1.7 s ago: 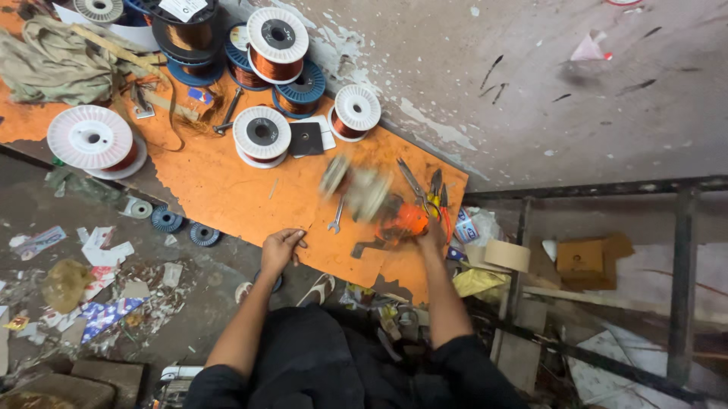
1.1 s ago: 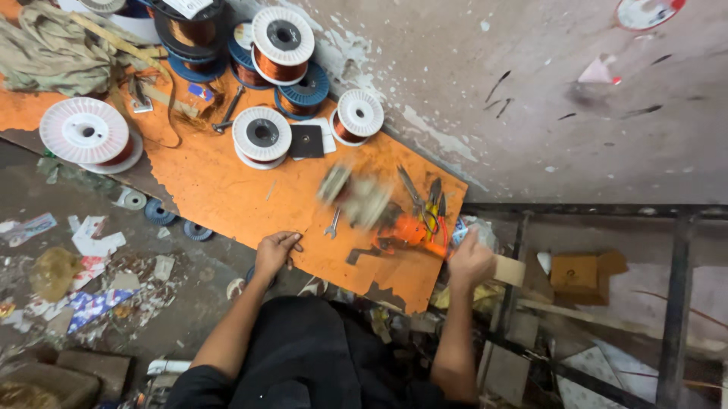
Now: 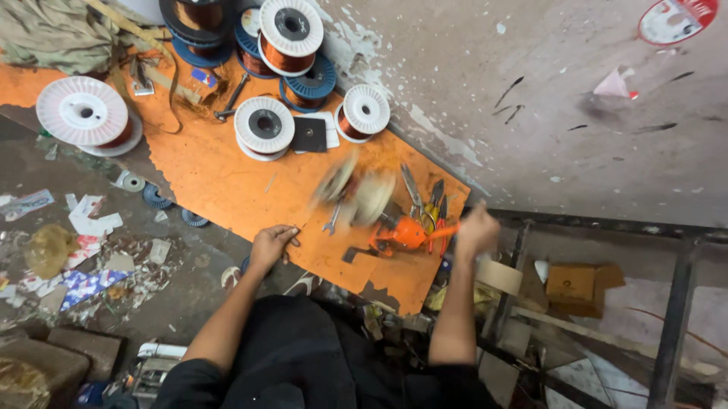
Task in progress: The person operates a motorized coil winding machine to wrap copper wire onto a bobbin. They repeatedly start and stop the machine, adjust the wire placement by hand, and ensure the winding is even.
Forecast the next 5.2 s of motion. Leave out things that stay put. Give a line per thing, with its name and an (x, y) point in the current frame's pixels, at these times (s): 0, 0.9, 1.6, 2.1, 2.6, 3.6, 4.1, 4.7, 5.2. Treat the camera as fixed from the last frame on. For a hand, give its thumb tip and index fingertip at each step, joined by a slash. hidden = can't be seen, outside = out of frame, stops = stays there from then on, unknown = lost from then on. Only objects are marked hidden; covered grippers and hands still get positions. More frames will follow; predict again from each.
orange crank handle of the coil winder: (448, 232) (443, 230) (449, 232) (427, 267) (412, 247) (441, 256) (407, 259) (417, 244) (448, 226)
right hand: (481, 199)/(472, 217) (468, 192)/(460, 211) (478, 200)/(468, 219) (443, 259)/(440, 279) (410, 230)/(411, 236) (466, 238)/(460, 259) (414, 247)/(411, 264) (419, 221)/(422, 231) (473, 195)/(466, 215)

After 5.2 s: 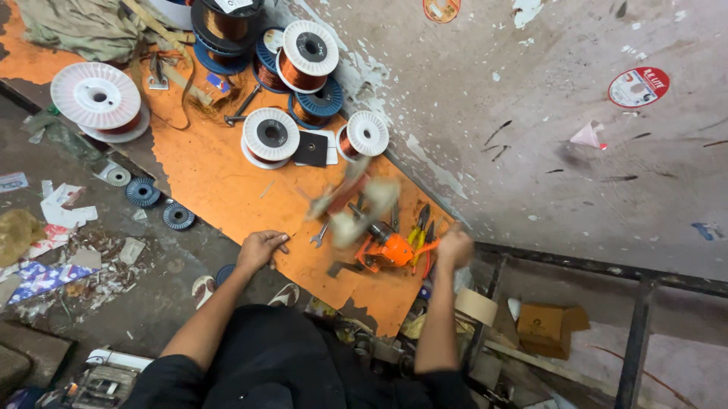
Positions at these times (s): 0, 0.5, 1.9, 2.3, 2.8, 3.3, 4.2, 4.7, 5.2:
orange crank handle of the coil winder: (430, 248) (413, 279) (407, 284) (419, 246) (431, 259) (397, 278) (416, 279) (406, 258) (433, 267)
coil former with two cream bobbins, crossbar and copper coil: (355, 204) (355, 205) (350, 210) (356, 200) (352, 206) (351, 202) (359, 196) stops
right hand: (455, 221)/(447, 240) (440, 267)/(432, 284) (426, 276)/(419, 296) (422, 229)/(418, 247) (462, 236)/(451, 254) (406, 275)/(398, 294) (434, 268)/(428, 288) (404, 235)/(406, 237) (453, 246)/(448, 265)

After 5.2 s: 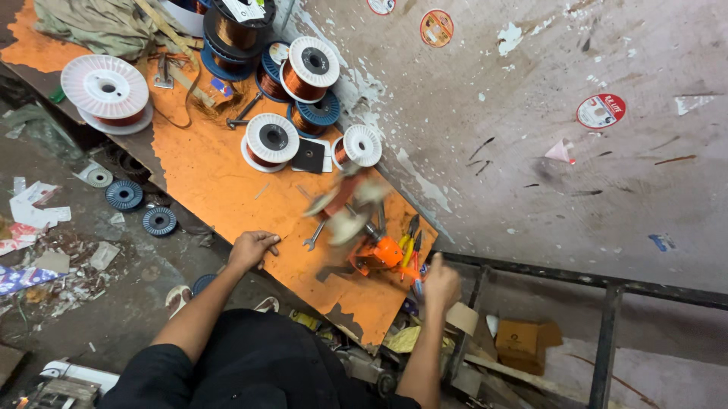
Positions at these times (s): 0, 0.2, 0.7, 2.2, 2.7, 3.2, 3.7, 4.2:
orange crank handle of the coil winder: (416, 275) (417, 253) (379, 283) (405, 256) (387, 267) (380, 268) (381, 282) (381, 282)
coil former with two cream bobbins, crossbar and copper coil: (349, 206) (351, 203) (349, 205) (349, 198) (346, 198) (335, 203) (306, 198) (317, 204)
left hand: (277, 237)/(278, 240) (277, 237)/(278, 240) (278, 237)/(279, 241) (280, 237)/(282, 241) (285, 234)/(287, 237) (287, 236)/(289, 239) (276, 241)/(277, 242) (263, 249)/(263, 253)
right hand: (436, 255)/(430, 274) (436, 226)/(434, 241) (378, 272)/(372, 291) (402, 239)/(402, 241) (385, 256)/(378, 264) (382, 262)/(376, 266) (337, 296)/(335, 284) (351, 205)/(365, 186)

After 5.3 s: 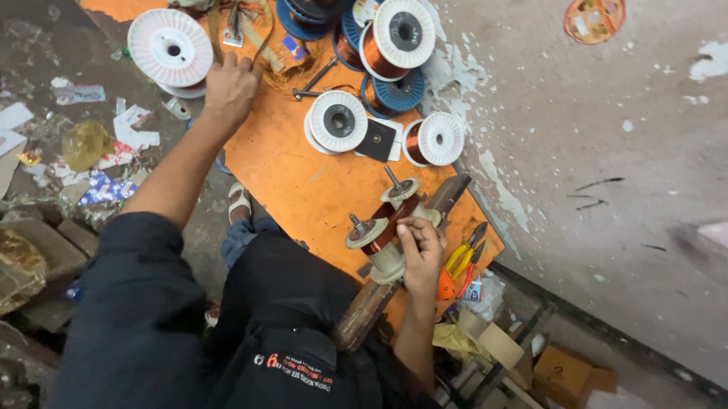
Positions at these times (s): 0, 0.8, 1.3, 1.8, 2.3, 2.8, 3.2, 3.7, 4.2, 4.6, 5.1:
coil former with two cream bobbins, crossbar and copper coil: (395, 227) (388, 219) (396, 221) (395, 229) (399, 236) (395, 253) (398, 258) (400, 255) (401, 254) (400, 251) (401, 247)
left hand: (254, 84)/(253, 76) (267, 61)/(262, 58) (383, 263)/(392, 247) (405, 280)/(417, 264) (420, 257)/(427, 242) (411, 223)/(401, 200) (409, 225)/(404, 203) (411, 225)/(408, 196) (409, 231)/(413, 198) (409, 234)/(408, 175) (406, 229)/(405, 180)
right hand: (403, 227)/(402, 224) (411, 230)/(404, 228) (394, 268)/(398, 262) (421, 285)/(441, 270) (432, 269)/(438, 255) (455, 249)/(459, 243) (446, 244)/(452, 237) (441, 240)/(447, 233) (438, 238)/(445, 231) (422, 228)/(428, 221) (430, 238)/(433, 227)

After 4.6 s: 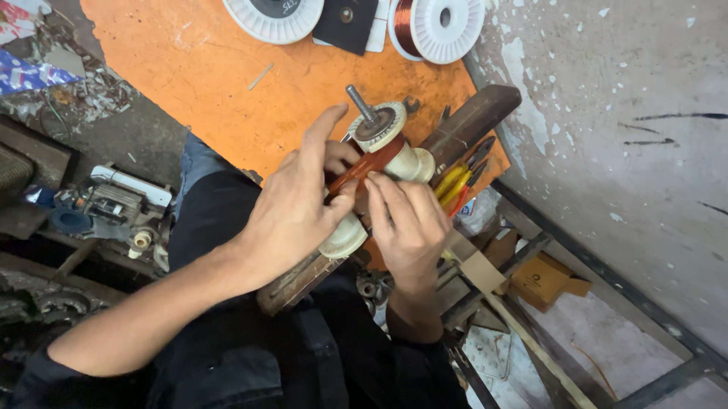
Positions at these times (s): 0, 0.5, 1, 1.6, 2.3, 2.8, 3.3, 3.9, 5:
left hand: (351, 192)/(340, 104) (347, 185)/(345, 104) (359, 201)/(369, 162) (345, 194)/(362, 171) (343, 190)/(331, 116) (340, 182)/(339, 100) (333, 188)/(352, 122) (336, 222)/(354, 127) (360, 193)/(356, 180)
right hand: (373, 180)/(379, 173) (383, 196)/(387, 183) (380, 186)/(391, 180) (373, 181)/(378, 171) (379, 172)/(385, 159) (369, 179)/(366, 162) (364, 196)/(365, 182) (368, 195)/(360, 183) (362, 208)/(362, 215)

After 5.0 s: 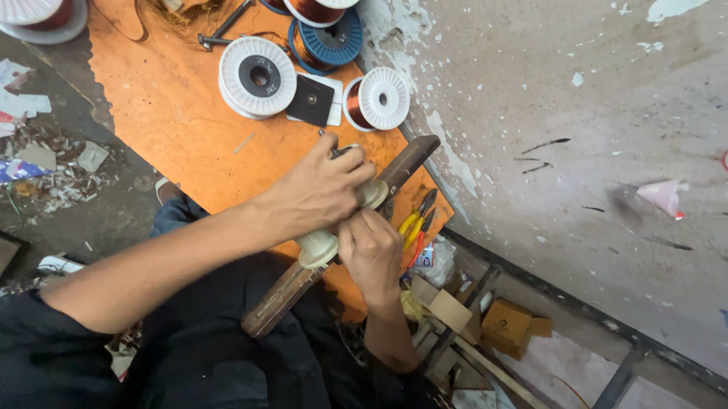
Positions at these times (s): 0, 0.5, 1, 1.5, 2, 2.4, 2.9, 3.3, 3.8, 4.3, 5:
orange crank handle of the coil winder: hidden hidden hidden hidden hidden (383, 278) (383, 278) (383, 278) (377, 270) (375, 263) (405, 294)
coil former with two cream bobbins, crossbar and copper coil: (339, 204) (338, 200) (340, 202) (339, 203) (337, 204) (336, 205) (334, 197) (334, 197) (332, 173) (350, 153) (352, 183)
left hand: (344, 204)/(340, 195) (327, 213)/(337, 208) (346, 189)/(349, 181) (341, 192)/(342, 186) (332, 199)/(342, 185) (335, 211)/(343, 194) (249, 95)/(250, 93) (257, 238)/(271, 250) (235, 262)/(238, 256) (200, 272)/(203, 268) (260, 228)/(263, 227)
right hand: (346, 217)/(346, 221) (362, 202)/(370, 188) (358, 204)/(363, 194) (347, 213)/(353, 206) (344, 208)/(352, 200) (380, 216)/(381, 207) (407, 228)/(406, 222) (422, 254)/(425, 247) (362, 268)/(375, 265) (351, 268)/(365, 267) (417, 280)/(412, 301)

